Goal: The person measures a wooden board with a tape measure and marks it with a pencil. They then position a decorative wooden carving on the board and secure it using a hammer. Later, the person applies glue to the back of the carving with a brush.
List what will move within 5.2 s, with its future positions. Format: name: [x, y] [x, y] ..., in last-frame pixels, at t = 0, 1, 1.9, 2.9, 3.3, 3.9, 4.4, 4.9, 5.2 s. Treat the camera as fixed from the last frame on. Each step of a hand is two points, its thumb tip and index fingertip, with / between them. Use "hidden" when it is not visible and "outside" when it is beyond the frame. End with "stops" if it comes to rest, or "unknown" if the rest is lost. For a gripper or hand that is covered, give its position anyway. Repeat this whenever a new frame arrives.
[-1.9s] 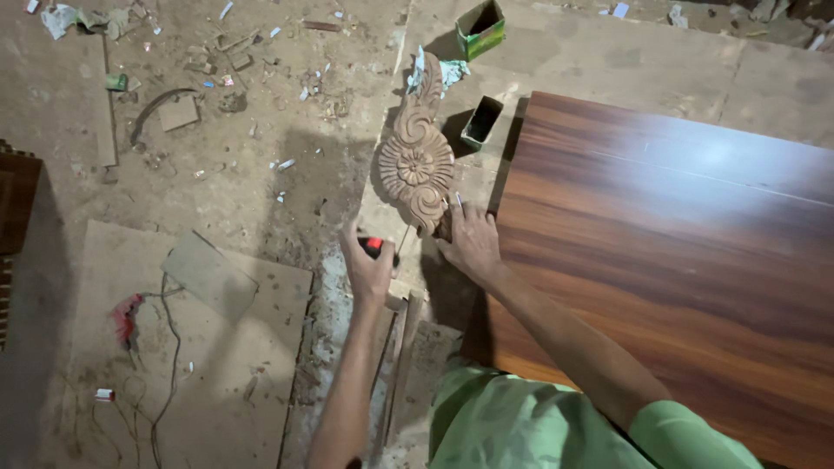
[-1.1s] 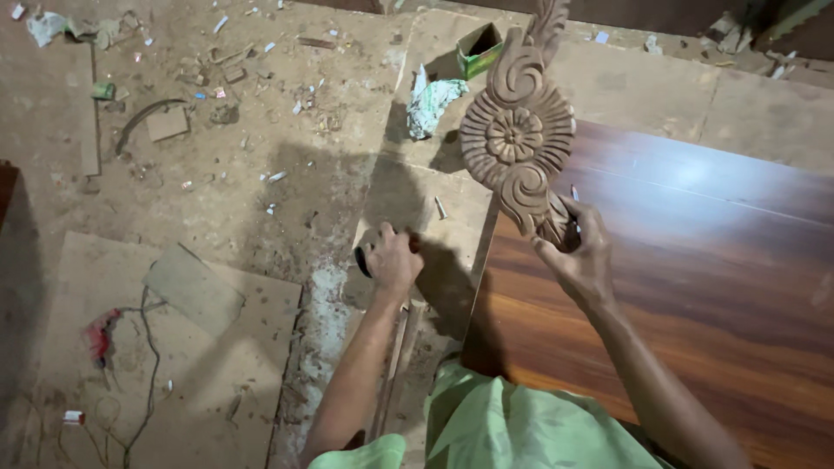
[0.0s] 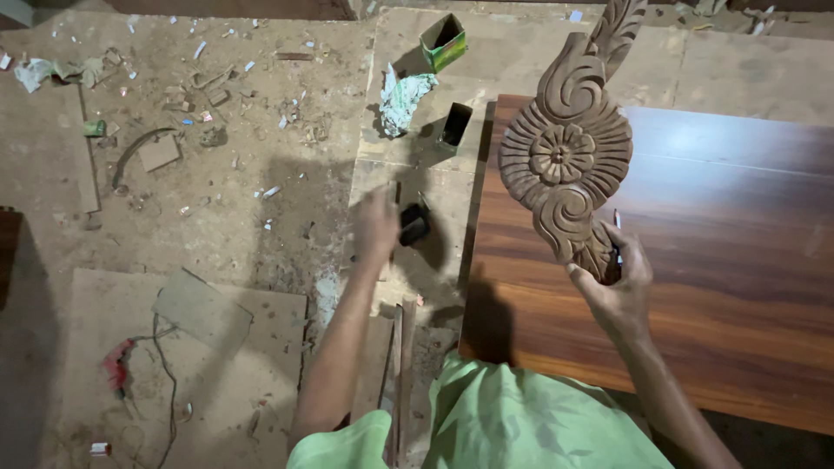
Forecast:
carved wooden floral ornament: [563, 154] [505, 275] [595, 348] [632, 246] [636, 263] [633, 275] [650, 263] stops
short pencil: [618, 229] [677, 300] [806, 261] stops
open green cardboard nail box: [443, 42] [443, 42] [443, 42] [443, 42] [453, 44] [448, 76] [486, 87] [523, 120] [528, 123]
left hand: [391, 212]/[387, 186] [480, 230]/[484, 230] [564, 305]/[564, 301] [444, 195]/[441, 192] [444, 39]/[450, 30] [435, 71]/[448, 68] [460, 84]/[471, 87] [497, 121]/[504, 121] [505, 127]/[507, 126]
right hand: [571, 264]/[600, 227] [637, 316]/[661, 283] [646, 377]/[637, 346] [621, 321]/[662, 295] [623, 320]/[667, 304] [622, 331]/[666, 318] [597, 192]/[610, 173] [542, 145]/[543, 139] [556, 152]/[555, 149]

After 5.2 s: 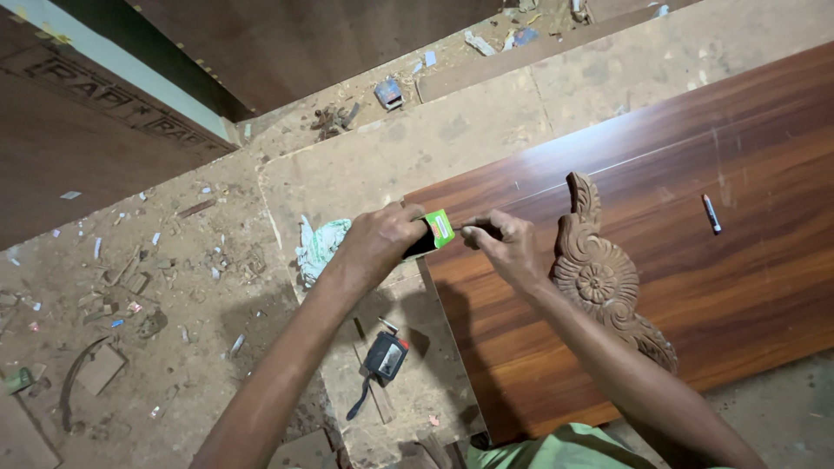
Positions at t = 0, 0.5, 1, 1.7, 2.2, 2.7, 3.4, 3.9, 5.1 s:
open green cardboard nail box: [431, 232] [438, 235] [457, 244] [498, 278] [498, 276] [499, 264] [339, 193] [318, 197] [318, 197]
small thin nails: [459, 229] [485, 235] [652, 259] [658, 265] [658, 265] [658, 265] [652, 265] [649, 265] hidden
left hand: [414, 238]/[415, 235] [416, 238]/[421, 237] [432, 244]/[438, 245] [471, 275]/[478, 272] [474, 278]/[473, 276] [468, 268]/[479, 264] [331, 184]/[334, 180] [501, 257]/[505, 245] outside
right hand: [469, 227]/[466, 224] [499, 238]/[495, 234] [661, 257]/[660, 252] [540, 286]/[531, 279] [556, 285]/[547, 279] [541, 290]/[537, 279] [672, 297]/[665, 292] [649, 270]/[648, 271] unknown

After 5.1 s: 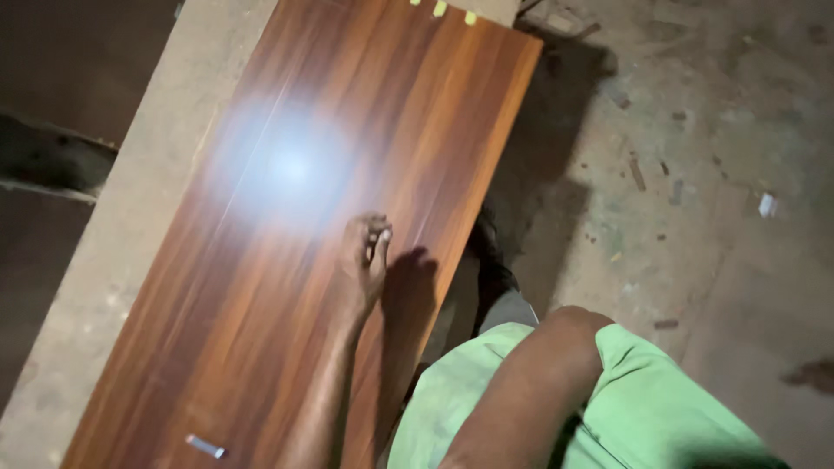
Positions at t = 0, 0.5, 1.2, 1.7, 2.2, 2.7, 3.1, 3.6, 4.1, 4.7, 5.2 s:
wooden-handled hammer: hidden outside [502, 31] [429, 290] [304, 362] [334, 357] [334, 357] [334, 357] [330, 353] outside outside
left hand: [382, 236]/[380, 229] [385, 90]/[379, 90] [395, 92]/[396, 94] [376, 378]/[373, 376] outside outside outside outside outside outside outside

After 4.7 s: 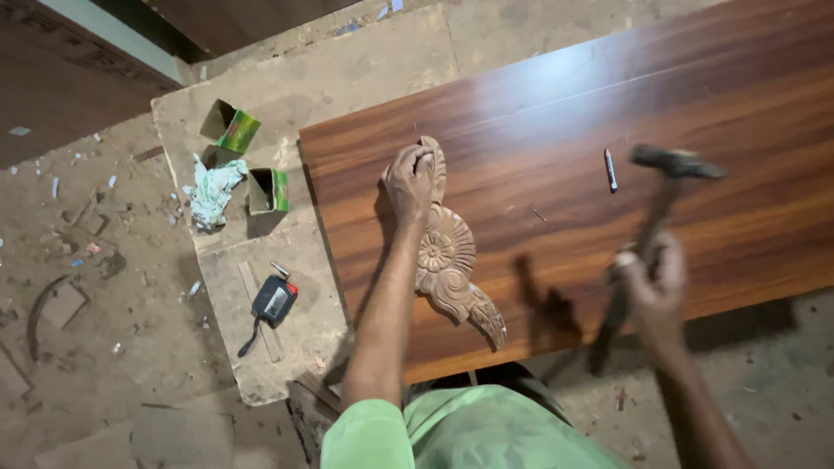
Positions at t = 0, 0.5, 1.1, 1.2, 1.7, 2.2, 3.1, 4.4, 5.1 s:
wooden-handled hammer: [648, 241] [509, 210] [500, 197] [504, 193] [513, 189] [504, 193] [496, 196] [647, 387] [597, 413]
left hand: [426, 157]/[426, 152] [431, 156]/[429, 149] [429, 154]/[426, 142] [437, 161]/[418, 143] [452, 181]/[424, 171] [451, 180]/[423, 174] [451, 178]/[425, 170] [511, 241]/[509, 232] [489, 313]/[492, 308]
right hand: [619, 264]/[629, 257] [524, 241]/[529, 200] [517, 225]/[511, 184] [521, 224]/[518, 183] [520, 218]/[520, 180] [520, 217]/[519, 187] [515, 221]/[511, 188] [644, 423]/[660, 395] [592, 454]/[610, 422]

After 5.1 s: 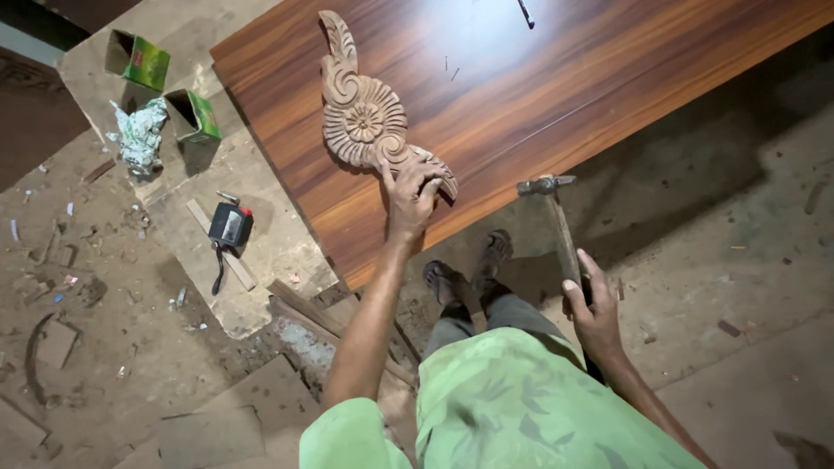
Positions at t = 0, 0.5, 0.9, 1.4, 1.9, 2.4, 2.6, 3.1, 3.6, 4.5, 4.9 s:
carved wooden floral ornament: [365, 122] [365, 122] [365, 121] [365, 119] [366, 119] [367, 118] [367, 117] [365, 116] [365, 116] [382, 117] [387, 120]
wooden-handled hammer: [567, 251] [541, 240] [507, 222] [519, 222] [503, 220] [500, 223] [508, 218] [545, 170] [550, 145] [504, 135] [459, 124]
left hand: [438, 179]/[439, 173] [442, 181]/[443, 175] [442, 181]/[441, 172] [429, 158]/[425, 146] [430, 158]/[424, 146] [429, 156]/[424, 146] [430, 159]/[426, 149] [457, 98]/[453, 83] [453, 122]/[453, 109] [392, 112]/[391, 104] [394, 115]/[391, 104]
right hand: [567, 285]/[579, 253] [548, 275]/[556, 238] [527, 260]/[519, 221] [533, 260]/[533, 225] [528, 253]/[528, 214] [527, 263]/[519, 220] [525, 260]/[522, 219] [555, 204]/[562, 170] [556, 174]/[565, 142] [515, 166]/[517, 129] [493, 167]/[472, 113]

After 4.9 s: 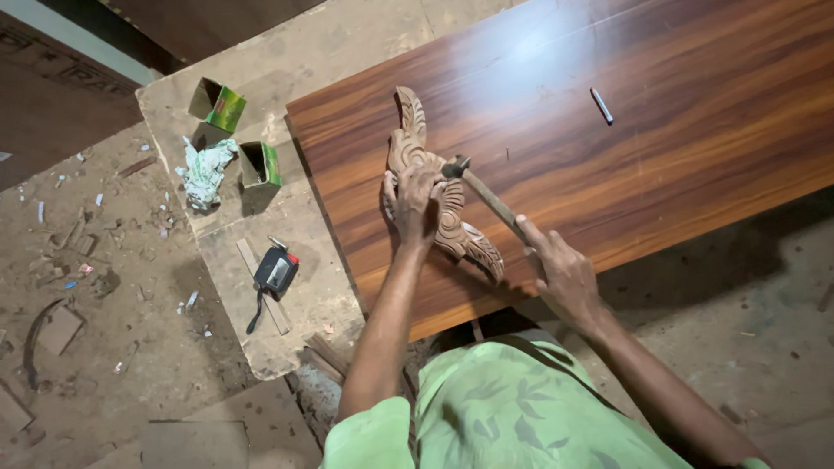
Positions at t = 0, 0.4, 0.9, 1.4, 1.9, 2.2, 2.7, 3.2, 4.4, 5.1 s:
wooden-handled hammer: [507, 216] [528, 217] [558, 233] [513, 209] [536, 216] [570, 251] [587, 233] [560, 236] [473, 236] [491, 241]
left hand: [441, 187]/[440, 176] [431, 177]/[426, 159] [431, 177]/[426, 155] [433, 174]/[427, 153] [442, 172]/[437, 153] [510, 161]/[507, 144] [511, 163]/[506, 152] [428, 218]/[431, 204] [406, 211]/[409, 198] [396, 200]/[390, 179]
right hand: [533, 260]/[522, 212] [542, 252]/[547, 217] [544, 252]/[547, 224] [536, 244]/[529, 213] [554, 254]/[560, 220] [588, 293]/[590, 254] [598, 271]/[606, 238] [570, 274]/[578, 240] [502, 269]/[493, 235] [502, 266]/[499, 236]

